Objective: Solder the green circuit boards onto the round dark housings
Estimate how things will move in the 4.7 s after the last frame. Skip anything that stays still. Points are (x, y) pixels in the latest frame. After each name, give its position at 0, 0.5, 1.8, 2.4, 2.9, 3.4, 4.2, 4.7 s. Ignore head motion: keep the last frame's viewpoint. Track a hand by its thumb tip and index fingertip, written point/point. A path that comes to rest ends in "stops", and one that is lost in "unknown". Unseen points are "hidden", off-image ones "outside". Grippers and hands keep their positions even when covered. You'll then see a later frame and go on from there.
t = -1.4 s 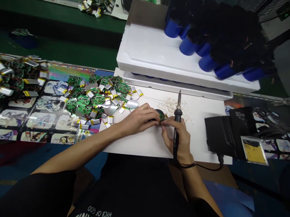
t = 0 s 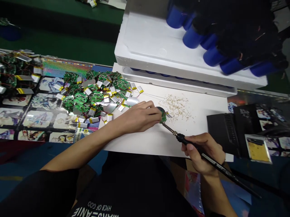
black soldering iron: (188, 142) hidden (197, 134) (197, 135) (201, 135) (204, 134) (190, 130) (192, 118)
round dark blue housing with green circuit board: (161, 115) (161, 115) (157, 112) (90, 34) (82, 28) (56, 11) stops
round dark blue housing: (175, 16) (175, 16) (175, 16) (175, 16) (175, 16) (161, 31) (160, 126) (160, 126)
green circuit board with battery: hidden hidden hidden hidden hidden hidden (127, 95) (170, 110)
left hand: (160, 120)/(159, 122) (160, 120)/(158, 122) (155, 120)/(154, 118) (101, 37)/(89, 34) (155, 3)/outside (168, 44)/(155, 30) (138, 102)/(137, 99) (178, 106)/(168, 107)

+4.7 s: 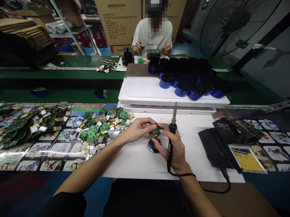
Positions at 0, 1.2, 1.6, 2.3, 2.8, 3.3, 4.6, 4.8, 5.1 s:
black soldering iron: (172, 134) (174, 139) (163, 138) (166, 132) (168, 134) (169, 133) (165, 132) stops
round dark blue housing: (154, 145) (152, 136) (151, 135) stops
green circuit board with battery: (156, 130) (161, 137) (151, 138) stops
left hand: (159, 126)/(157, 128) (153, 133)/(151, 133) (152, 132)/(150, 135) (153, 139)/(152, 140) (152, 135)/(152, 137) (152, 134)/(152, 135) (152, 135)/(153, 136) stops
right hand: (155, 139)/(161, 131) (161, 143)/(163, 134) (155, 143)/(152, 136) (154, 136)/(157, 131) (155, 135)/(160, 131) (154, 134)/(160, 132) (155, 137)/(154, 131) stops

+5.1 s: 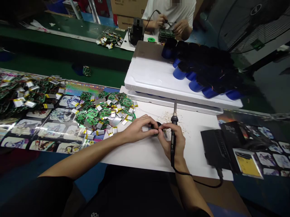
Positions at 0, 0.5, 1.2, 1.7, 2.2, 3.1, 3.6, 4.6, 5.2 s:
black soldering iron: (174, 128) (172, 129) (192, 138) (182, 142) (180, 142) (193, 136) (174, 134) (172, 132) (175, 134)
left hand: (158, 131)/(158, 129) (157, 128)/(155, 128) (154, 130)/(154, 133) (154, 131)/(153, 133) (154, 131)/(154, 133) (154, 130)/(154, 133) (155, 131)/(154, 133) (156, 132)/(155, 132) (157, 134)/(157, 135)
right hand: (160, 130)/(163, 125) (159, 131)/(161, 127) (189, 138)/(189, 134) (180, 141)/(181, 141) (178, 140)/(179, 140) (193, 138)/(195, 133) (159, 138)/(163, 131) (159, 133)/(161, 130) (162, 139)/(165, 133)

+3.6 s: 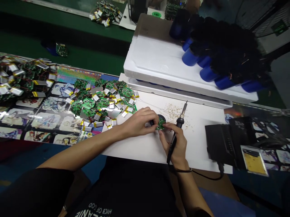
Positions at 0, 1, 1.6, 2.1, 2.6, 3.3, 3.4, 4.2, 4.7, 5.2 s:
black soldering iron: (178, 129) (176, 126) (179, 129) (197, 151) (187, 151) (198, 155) (201, 155) (197, 141) (195, 139) (195, 138)
round dark blue housing: (159, 121) (158, 121) (161, 121) (161, 122) (161, 122) (160, 122) (161, 122) (158, 122) (99, 46) (97, 50)
green circuit board with battery: (161, 125) (161, 123) (163, 125) (164, 126) (163, 125) (163, 125) (164, 125) (162, 125) (100, 41) (106, 49)
left hand: (157, 125)/(156, 127) (159, 126)/(158, 126) (159, 128)/(159, 129) (160, 127)/(159, 129) (160, 127)/(159, 129) (160, 127)/(159, 129) (160, 127)/(159, 129) (157, 131)/(156, 129) (107, 52)/(94, 48) (155, 38)/(153, 35)
right hand: (161, 132)/(166, 125) (161, 127)/(164, 124) (165, 133)/(168, 128) (196, 154)/(197, 146) (183, 149)/(183, 146) (195, 151)/(196, 148) (200, 152)/(201, 149) (193, 139)/(197, 136) stops

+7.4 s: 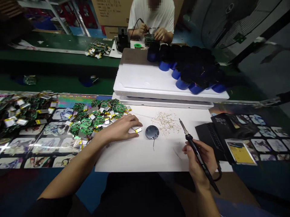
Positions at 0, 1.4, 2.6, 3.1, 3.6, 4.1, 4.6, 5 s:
black soldering iron: (192, 145) (178, 133) (174, 128) (168, 129) (184, 132) (177, 134) (166, 134) (166, 133)
green circuit board with battery: (131, 127) (151, 130) (145, 120) (150, 130) (166, 131) (162, 134) (152, 131) (151, 131)
left hand: (139, 132)/(141, 128) (147, 122)/(145, 121) (145, 122)/(140, 122) (151, 130)/(147, 129) (153, 144)/(156, 125) (150, 139)/(154, 120) (147, 127)/(148, 124) (149, 127)/(151, 122)
right hand: (187, 145)/(193, 140) (156, 136)/(164, 131) (154, 131)/(158, 130) (150, 139)/(154, 131) (163, 138)/(171, 130) (161, 139)/(164, 133) (154, 138)/(152, 134) (154, 138)/(153, 134)

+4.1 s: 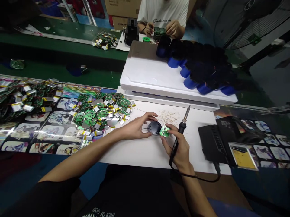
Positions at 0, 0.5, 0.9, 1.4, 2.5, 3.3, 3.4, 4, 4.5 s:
black soldering iron: (180, 133) (168, 132) (169, 131) (169, 132) (174, 126) stops
green circuit board with battery: (165, 131) (155, 128) stops
left hand: (152, 135)/(158, 117) (151, 124)/(151, 121) (153, 124)/(155, 119) (154, 124)/(151, 123) (158, 127)/(155, 127) (157, 126)/(155, 126) (158, 127)/(155, 125) (157, 129)/(153, 125) (157, 130)/(157, 128)
right hand: (163, 137)/(167, 131) (156, 135)/(155, 131) (156, 135)/(156, 131) (157, 135)/(157, 131) (158, 129)/(161, 126) stops

